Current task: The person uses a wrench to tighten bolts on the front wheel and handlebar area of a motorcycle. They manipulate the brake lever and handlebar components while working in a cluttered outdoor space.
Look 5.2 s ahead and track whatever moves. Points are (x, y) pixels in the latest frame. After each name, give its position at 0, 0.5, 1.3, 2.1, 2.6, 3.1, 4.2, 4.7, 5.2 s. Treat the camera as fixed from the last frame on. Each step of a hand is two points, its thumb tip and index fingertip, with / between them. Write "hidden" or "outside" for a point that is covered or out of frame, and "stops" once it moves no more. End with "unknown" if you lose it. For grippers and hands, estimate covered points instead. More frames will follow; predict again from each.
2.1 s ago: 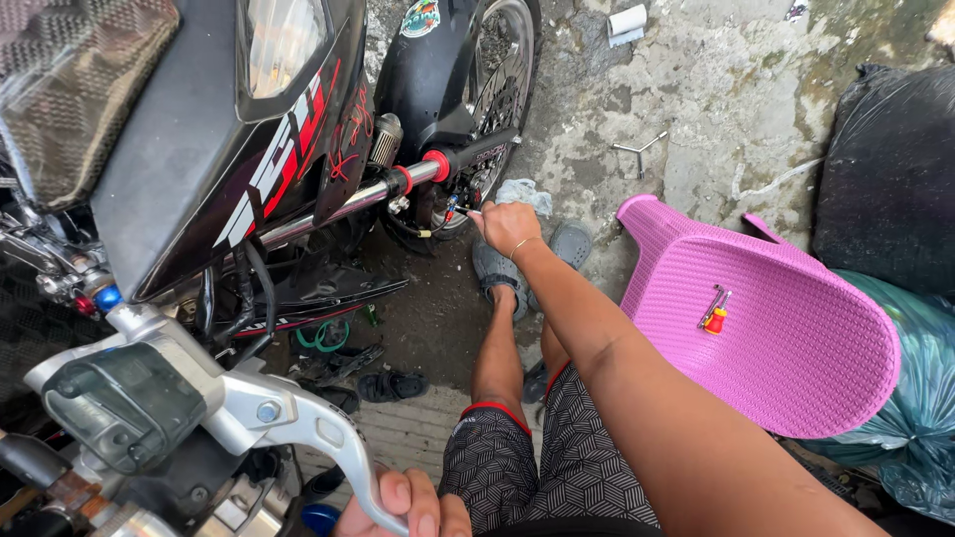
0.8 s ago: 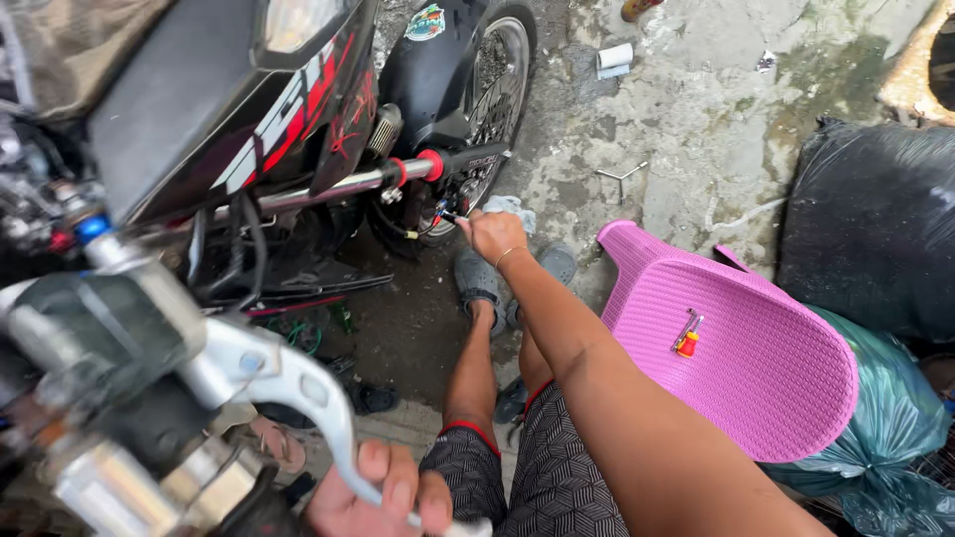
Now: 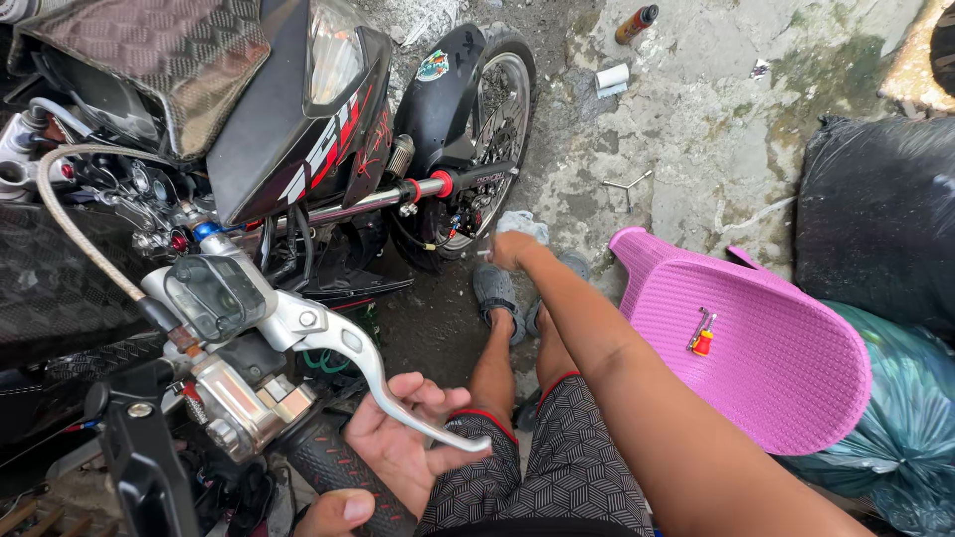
small silver wrench: (486, 254) (507, 282) (563, 358) (548, 411) (465, 525) outside (175, 465) (191, 468) (189, 491)
motorcycle handlebar with mirrors: (246, 388) (135, 484) (185, 341) (186, 349) (229, 334) (94, 428) (13, 413) outside outside
silver brake lever: (355, 343) (260, 468) (264, 459) (263, 481) hidden hidden hidden hidden hidden
left hand: (359, 476)/(417, 379) outside/(362, 418) (298, 446)/(359, 368) (309, 435)/(356, 402) (373, 424)/(412, 400) outside/(378, 514) (138, 437)/(233, 404) (153, 434)/(246, 405) (160, 458)/(248, 435)
right hand: (485, 260)/(496, 257) (570, 329)/(580, 334) (580, 374)/(579, 390) (561, 434)/(549, 436) outside outside (297, 472)/(307, 412) (289, 465)/(296, 419) (284, 469)/(304, 415)

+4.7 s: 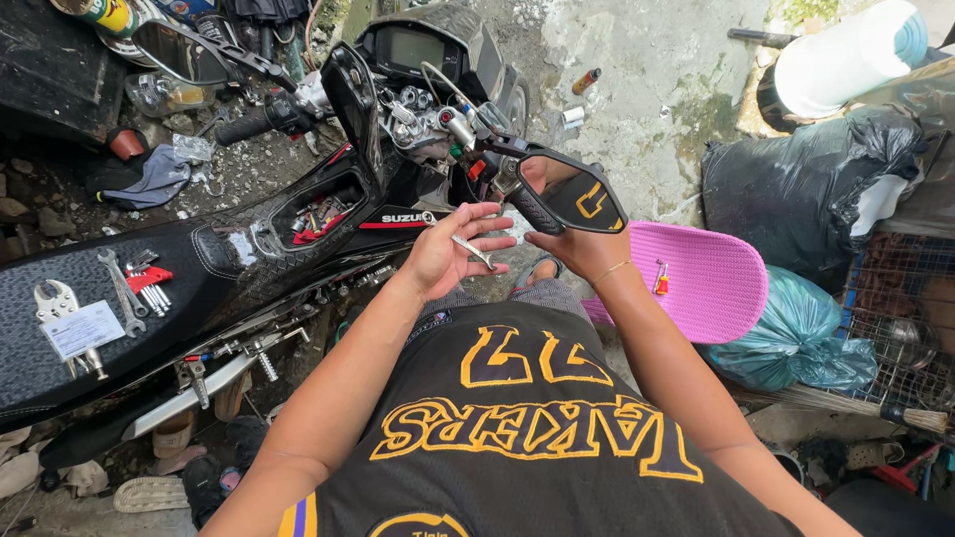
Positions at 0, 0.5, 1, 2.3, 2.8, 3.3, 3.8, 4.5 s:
small silver wrench: (464, 245) (470, 252) (470, 274) (633, 272) (643, 268) (640, 277) (626, 261) (631, 98)
motorcycle handlebar with mirrors: (460, 131) (435, 127) (457, 119) (599, 204) (599, 204) hidden hidden (533, 167)
left hand: (464, 204)/(499, 206) (472, 214)/(508, 216) (463, 235)/(499, 232) (635, 256)/(638, 259) (556, 274)/(559, 278) (577, 379)/(575, 389) (737, 259)/(718, 268) (492, 309)/(550, 277)
right hand: (531, 237)/(544, 198) (523, 244)/(541, 205) (509, 246)/(510, 201) (658, 279)/(651, 269) (641, 280)/(641, 288) (635, 290)/(639, 293) (622, 271)/(621, 275) (615, 117)/(611, 117)

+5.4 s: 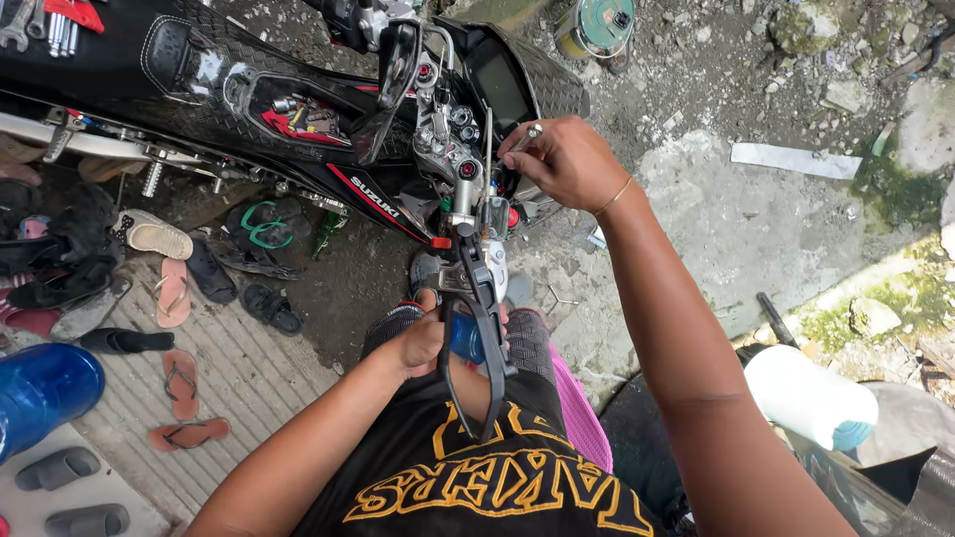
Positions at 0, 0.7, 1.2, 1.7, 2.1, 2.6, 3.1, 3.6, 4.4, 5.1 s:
small silver wrench: (518, 146) (536, 171) (508, 153) (522, 150) (519, 145) (524, 149) (520, 169) (522, 147) (615, 256) (263, 135)
motorcycle handlebar with mirrors: (464, 197) (461, 208) (457, 205) (450, 206) (448, 198) (442, 197) (432, 203) (447, 196) (483, 158) (500, 122)
silver brake lever: (498, 280) (493, 279) (493, 279) (484, 282) (486, 276) (484, 276) (476, 282) (486, 278) (513, 259) hidden
left hand: (471, 327)/(499, 319) (449, 307)/(454, 301) (466, 302)/(448, 304) (491, 317)/(429, 280) (486, 311)/(432, 283) (487, 316)/(438, 285) (479, 317)/(431, 278) (479, 314)/(447, 285) (500, 286)/(458, 262) (326, 230)/(301, 216)
right hand: (506, 159)/(507, 158) (513, 176)/(512, 171) (492, 165)/(498, 159) (499, 154)/(499, 158) (501, 152)/(505, 151) (497, 162)/(499, 162) (499, 171)/(497, 167) (509, 158)/(517, 160) (589, 246)/(582, 244) (320, 136)/(337, 144)

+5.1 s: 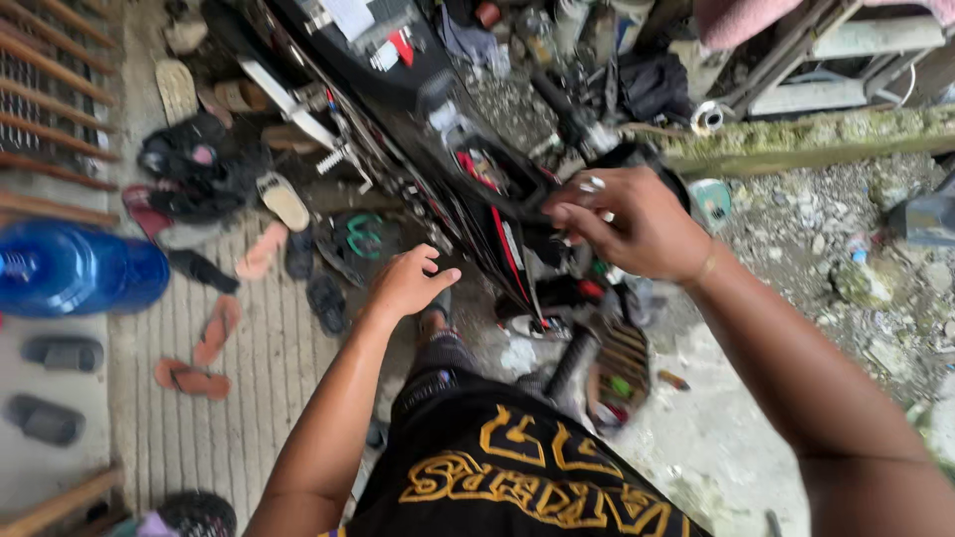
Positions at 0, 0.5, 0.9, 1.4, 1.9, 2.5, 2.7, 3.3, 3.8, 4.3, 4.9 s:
small silver wrench: (588, 200) (378, 79) (388, 87) (400, 21) stops
medium combination wrench: hidden (367, 29) (386, 52) (376, 56) (374, 119) (767, 280) (719, 309) (684, 268) (653, 268) (654, 278) (642, 267)
motorcycle handlebar with mirrors: (609, 268) (609, 268) (609, 268) (609, 268) (609, 268) (570, 245) (566, 245) (574, 256) (559, 259) stops
left hand: (456, 275)/(435, 255) (341, 50)/(345, 44) (372, 57)/(378, 59) (371, 66)/(368, 63) (387, 134)/(380, 125) (530, 340)/(553, 354) (544, 351)/(549, 357) (547, 345)/(558, 357) (557, 361)/(513, 320) (533, 344)/(526, 321) (547, 361)/(515, 327)
right hand: (562, 210)/(559, 219) (413, 73)/(413, 83) (422, 97)/(442, 112) (404, 91)/(437, 75) (398, 151)/(406, 150) (778, 306)/(755, 321) (734, 323)/(728, 332) (672, 275)/(687, 281) (651, 274)/(667, 278) (656, 277)/(674, 284) (645, 255)/(661, 255)

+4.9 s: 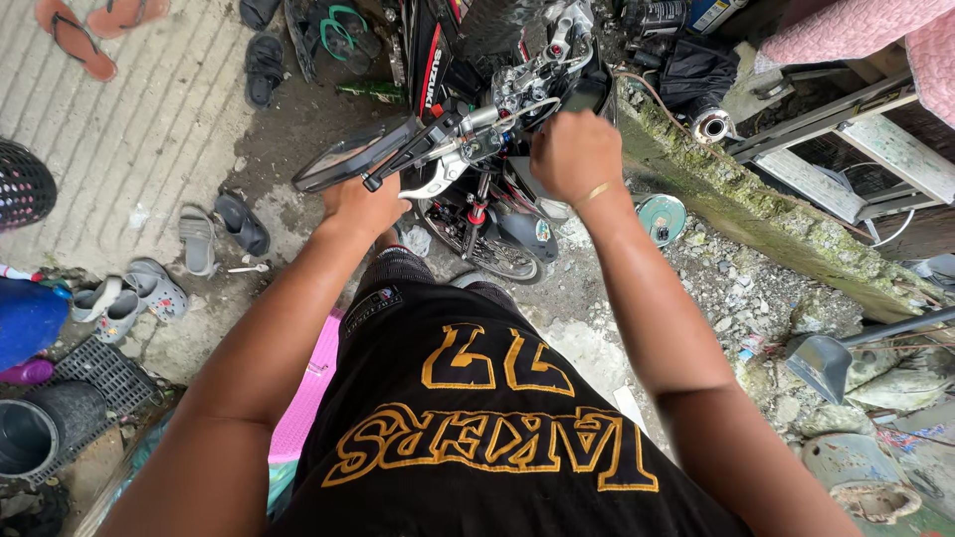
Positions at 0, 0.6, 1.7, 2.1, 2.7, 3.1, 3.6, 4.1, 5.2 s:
medium combination wrench: (530, 134) (536, 125) outside outside outside outside outside outside hidden
large combination wrench: outside outside outside outside outside outside outside (604, 21) (591, 107)
motorcycle handlebar with mirrors: (477, 119) (483, 116) (548, 123) (548, 123) (548, 123) (548, 123) (548, 123) (548, 123) (521, 92)
left hand: (403, 204)/(390, 154) (394, 169)/(394, 145) outside outside outside outside outside (365, 169)/(372, 114) (431, 177)/(426, 136)
right hand: (541, 135)/(556, 147) (544, 136)/(560, 147) outside outside outside outside outside (626, 66)/(625, 63) (607, 118)/(611, 132)

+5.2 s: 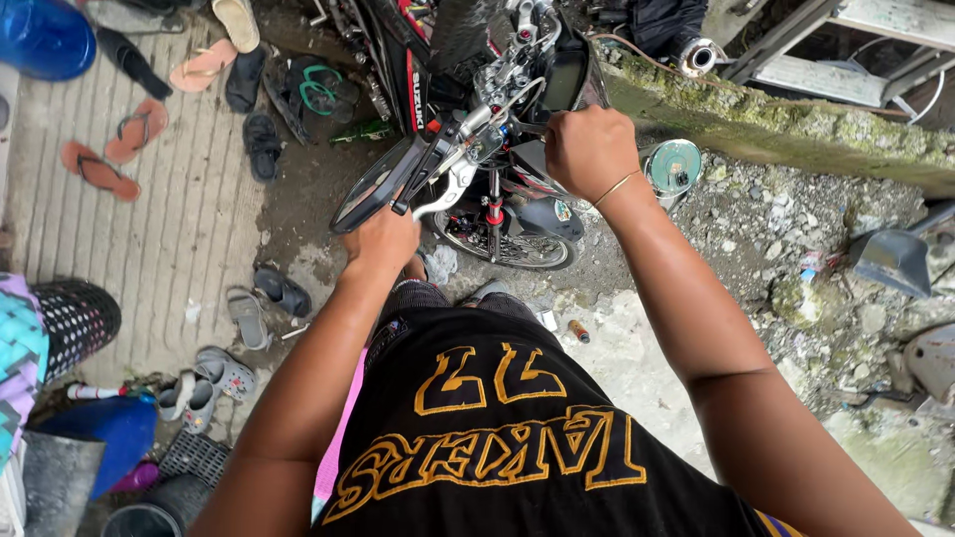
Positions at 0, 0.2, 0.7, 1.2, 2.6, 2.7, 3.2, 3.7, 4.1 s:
large combination wrench: (533, 128) (529, 132) (531, 134) (531, 146) (528, 157) (529, 150) (534, 129) stops
motorcycle handlebar with mirrors: (476, 121) (473, 122) (480, 125) (482, 126) (475, 118) (473, 117) (480, 124) (492, 133) (504, 141)
left hand: (414, 222)/(400, 188) (415, 223)/(401, 187) (403, 214)/(402, 199) (401, 200)/(403, 190) (390, 201)/(390, 174) (389, 204)/(387, 175) (395, 209)/(392, 199) (397, 226)/(381, 209) (412, 230)/(394, 217)
right hand: (552, 132)/(560, 142) (549, 137)/(559, 145) (548, 141)/(560, 150) (549, 154)/(559, 160) (540, 155)/(548, 164) (553, 156)/(556, 168) (602, 151)/(573, 166) (595, 141)/(589, 168) (601, 140)/(600, 165)

